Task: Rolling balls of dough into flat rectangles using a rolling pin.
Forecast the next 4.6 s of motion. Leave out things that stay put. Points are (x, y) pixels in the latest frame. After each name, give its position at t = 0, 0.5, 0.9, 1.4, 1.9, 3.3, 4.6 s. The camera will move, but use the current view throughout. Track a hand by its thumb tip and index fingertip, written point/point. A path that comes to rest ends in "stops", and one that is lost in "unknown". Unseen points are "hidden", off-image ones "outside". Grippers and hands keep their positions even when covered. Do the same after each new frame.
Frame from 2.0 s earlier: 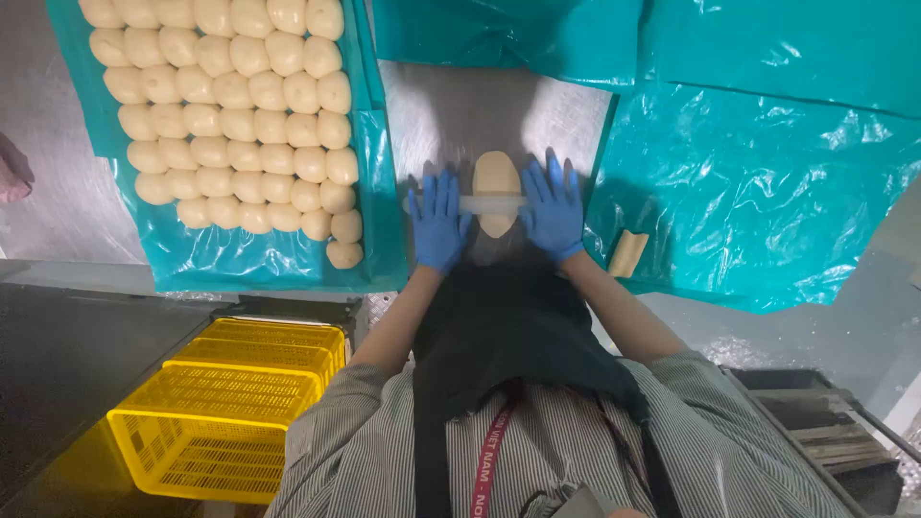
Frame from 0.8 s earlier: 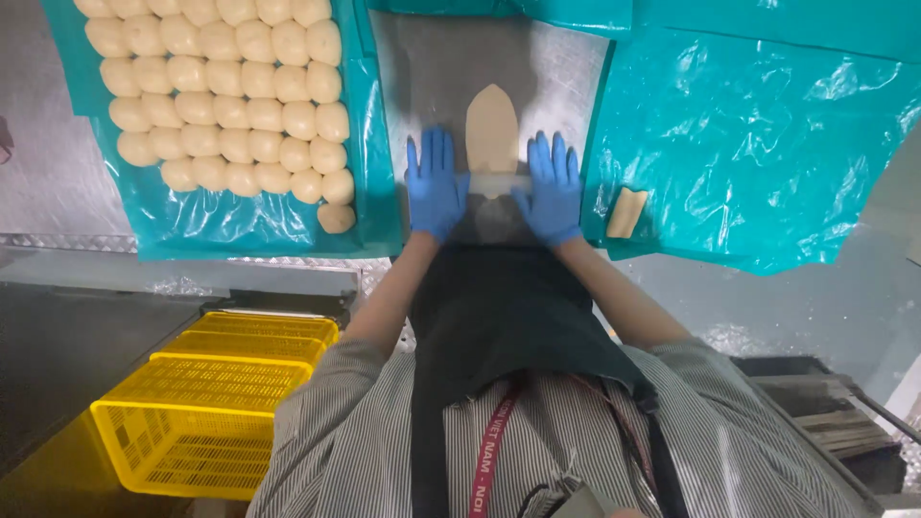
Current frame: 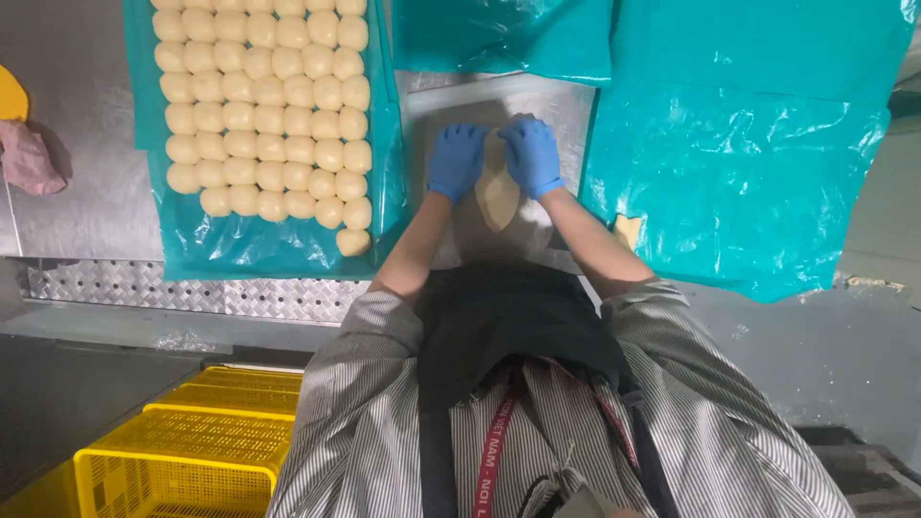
pale dough piece: (498, 180) (495, 199) (494, 199) (493, 194) (493, 187) (489, 175) (509, 152)
left hand: (480, 147)/(483, 130) (487, 166)/(489, 146) (483, 208)/(486, 189) (484, 171)/(485, 158) (476, 155)/(475, 146) (487, 195)/(481, 142) (505, 166)/(507, 159)
right hand: (511, 145)/(502, 130) (503, 156)/(495, 143) (511, 198)/(503, 177) (504, 165)/(499, 148) (509, 160)/(505, 150) (496, 193)/(500, 142) (513, 170)/(516, 153)

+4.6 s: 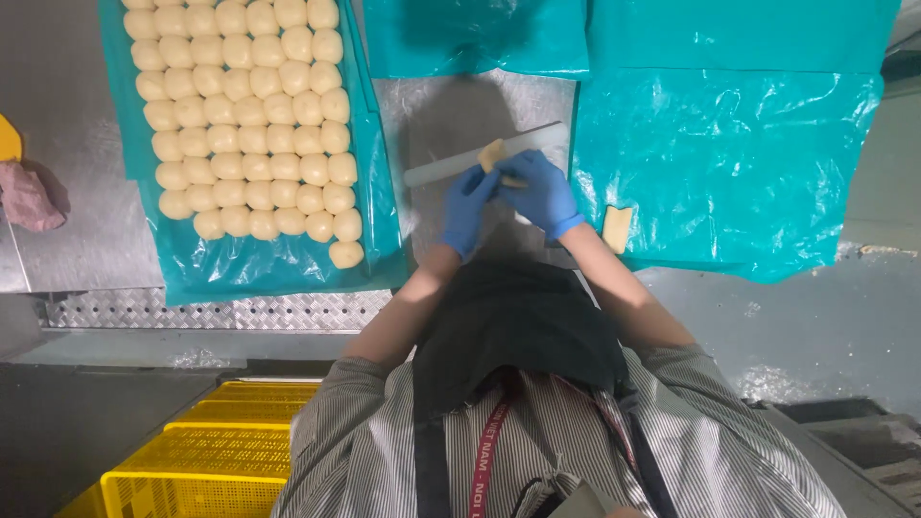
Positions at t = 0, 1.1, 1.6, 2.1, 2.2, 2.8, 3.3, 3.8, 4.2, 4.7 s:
white plastic rolling pin: (485, 155) (507, 199) (515, 218) (515, 218) (515, 218) (515, 218) (515, 218) (515, 218) (494, 218) (513, 159)
pale dough piece: (497, 161) (664, 219) (663, 220) (667, 224) (668, 223) (673, 218) (664, 223) (645, 235) stops
pale dough piece: (345, 253) (345, 253) (345, 253) (345, 253) (345, 253) (345, 253) (345, 253) (345, 253) (345, 262) (402, 237)
left hand: (494, 175)/(496, 168) (539, 200)/(537, 188) (621, 206)/(618, 196) (627, 210)/(623, 199) (631, 211)/(628, 194) (611, 217)/(609, 213) (620, 225)/(607, 222) (595, 235)/(591, 225) (313, 260)/(292, 267) (398, 238)/(379, 234)
right hand: (502, 180)/(503, 162) (658, 218)/(661, 208) (654, 223)/(667, 214) (668, 221)/(677, 213) (668, 222)/(680, 213) (646, 225)/(658, 216) (667, 221)/(682, 211) (662, 215)/(681, 195) (491, 233)/(477, 209) (518, 181)/(516, 150)

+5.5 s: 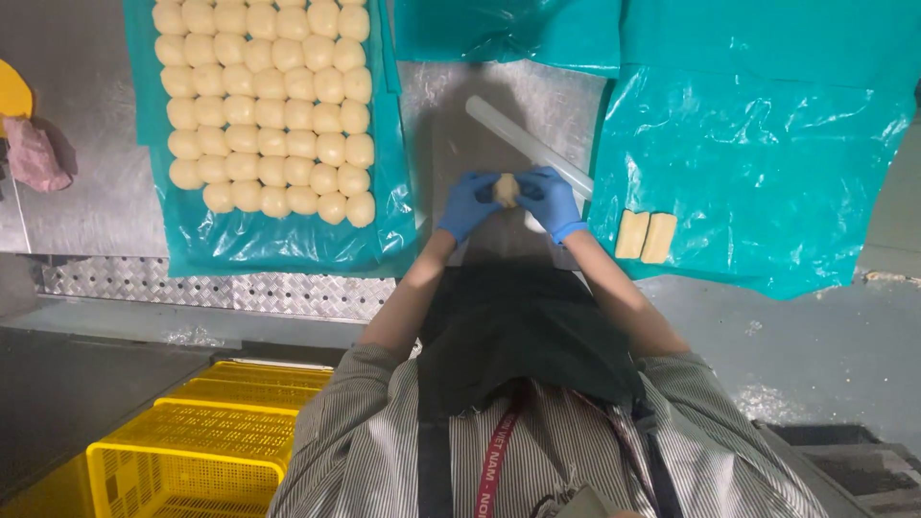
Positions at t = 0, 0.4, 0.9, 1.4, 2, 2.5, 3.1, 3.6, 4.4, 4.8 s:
white plastic rolling pin: (532, 148) (532, 148) (524, 147) (510, 174) (512, 117) (513, 135) (514, 204) (514, 157) (518, 92) (518, 92)
pale dough piece: (505, 190) (505, 188) (512, 185) (509, 176) (515, 172) (510, 162) (512, 172) (509, 191) (508, 202) (509, 208)
left hand: (501, 201)/(496, 175) (501, 205)/(500, 173) (492, 155)/(504, 122) (491, 189)/(476, 148) (484, 78)/(459, 32) (490, 101)/(472, 50) (479, 235)/(476, 203) (486, 176)/(474, 132) (504, 173)/(508, 140) (505, 181)/(508, 150)
right hand: (517, 195)/(517, 171) (506, 202)/(510, 174) (545, 174)/(541, 142) (525, 184)/(535, 143) (532, 154)/(511, 128) (537, 116)/(535, 91) (534, 235)/(535, 206) (530, 170)/(539, 134) (514, 167)/(520, 130) (517, 174)/(517, 143)

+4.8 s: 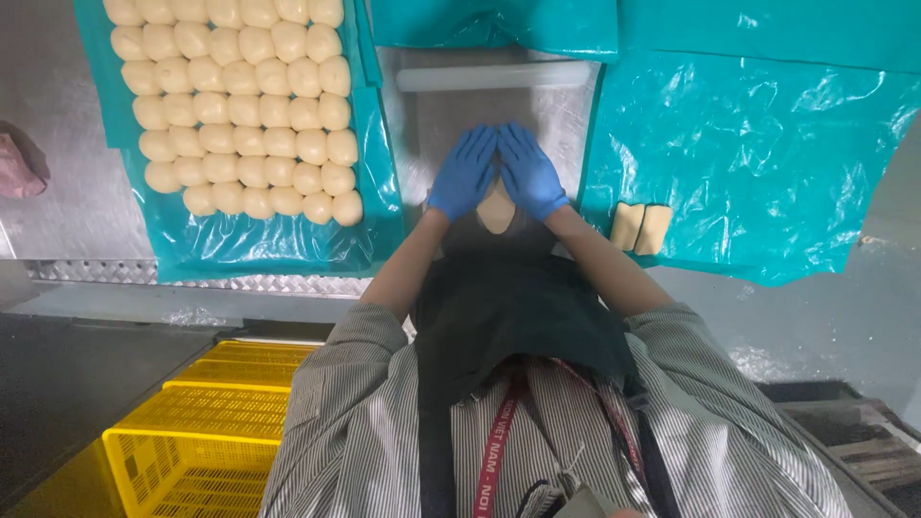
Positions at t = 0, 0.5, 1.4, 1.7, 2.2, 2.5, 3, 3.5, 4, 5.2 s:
white plastic rolling pin: (494, 76) (494, 76) (494, 76) (494, 76) (494, 76) (494, 76) (494, 76) (494, 76) (494, 76) (543, 203)
pale dough piece: (497, 197) (497, 182) (492, 177) (491, 174) (491, 161) (494, 175) (490, 165) (494, 168) (530, 156) (683, 211)
left hand: (492, 168)/(493, 136) (486, 166)/(486, 134) (493, 197)/(478, 137) (493, 200)/(479, 136) (485, 171)/(469, 118) (487, 189)/(487, 154) (485, 176)/(479, 152) (487, 175)/(480, 159) (516, 151)/(522, 140) (524, 220)/(526, 189)
right hand: (503, 162)/(502, 129) (514, 165)/(511, 142) (499, 198)/(506, 134) (497, 205)/(505, 137) (500, 179)/(503, 127) (499, 186)/(495, 148) (494, 172)/(490, 139) (490, 180)/(492, 168) (546, 155)/(562, 125) (688, 209)/(690, 198)

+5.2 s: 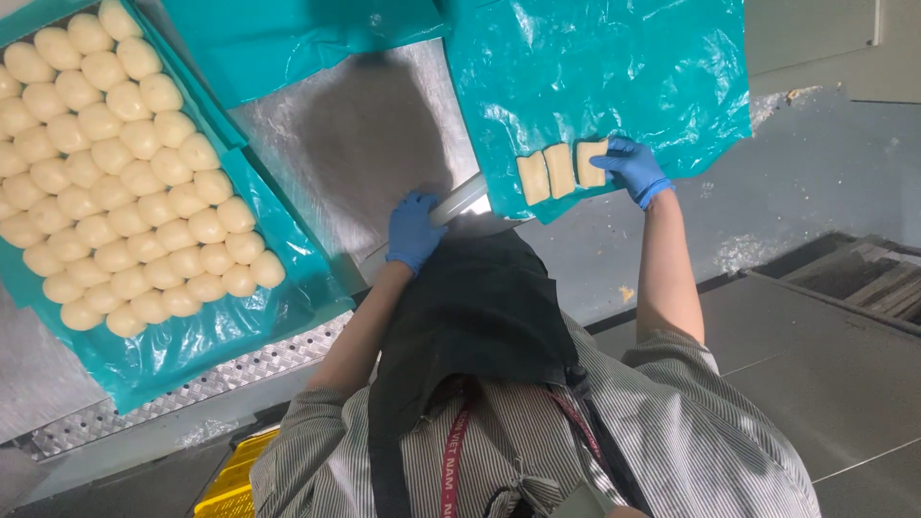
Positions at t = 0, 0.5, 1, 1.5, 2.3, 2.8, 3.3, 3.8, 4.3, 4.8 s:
white plastic rolling pin: (429, 219) (428, 219) (427, 222) (344, 220) (328, 168) (345, 152) (367, 159) (367, 159) (385, 213) (363, 179)
pale dough piece: (591, 163) (587, 170) (589, 170) (550, 204) stops
pale dough piece: (266, 269) (266, 269) (266, 269) (266, 269) (246, 270) (368, 195) (380, 194) (383, 191) (382, 201) (382, 200)
left hand: (447, 229)/(437, 200) (444, 225)/(436, 203) (446, 225)/(440, 204) (365, 207)/(342, 185) (256, 256)/(250, 273) (392, 227)/(380, 201) (372, 202)/(365, 182) (359, 202)/(357, 177) (361, 237)/(354, 208) (324, 155)/(279, 121)
right hand: (592, 160)/(592, 148) (587, 168)/(592, 152) (588, 166)/(604, 152) (415, 200)/(394, 176) (369, 157)/(352, 137) (379, 147)/(366, 139) (392, 197)/(367, 182) (399, 175)/(380, 166) (413, 215)/(390, 192) (378, 154)/(361, 115)

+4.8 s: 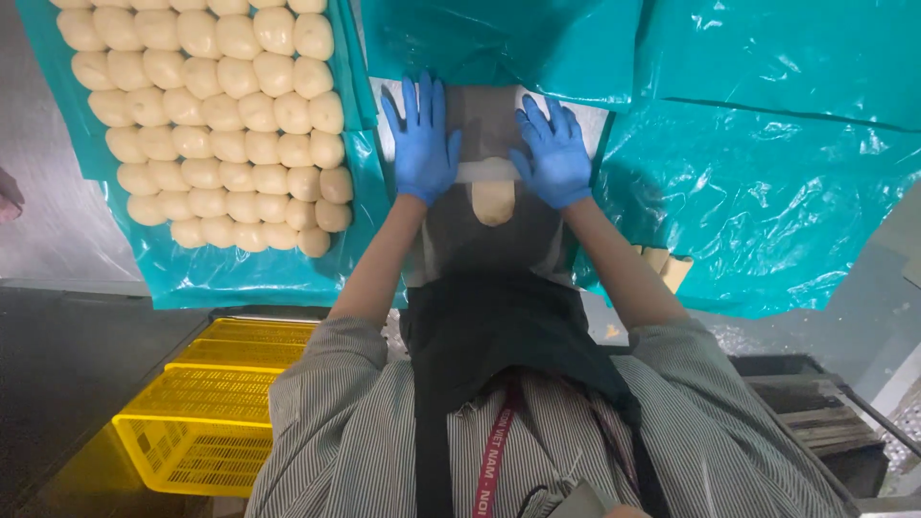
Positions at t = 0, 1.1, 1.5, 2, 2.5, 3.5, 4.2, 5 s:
white plastic rolling pin: (486, 171) (497, 222) (493, 262) (494, 173) (491, 134) stops
pale dough piece: (492, 197) (496, 184) (497, 194) (491, 222) (492, 203) (489, 213) (488, 207) (487, 198)
left hand: (462, 134)/(435, 82) (469, 207)/(448, 164) (457, 272)/(461, 248) (466, 128)/(440, 83) (485, 170)/(480, 141) (478, 188)/(488, 172) (484, 256)/(480, 188) (484, 225)/(463, 162)
right hand: (514, 155)/(520, 112) (523, 215)/(546, 170) (522, 271)/(522, 248) (520, 145)/(516, 125) (508, 163)/(508, 138) (506, 197)/(495, 178) (491, 251)/(493, 184) (490, 229)/(498, 166)

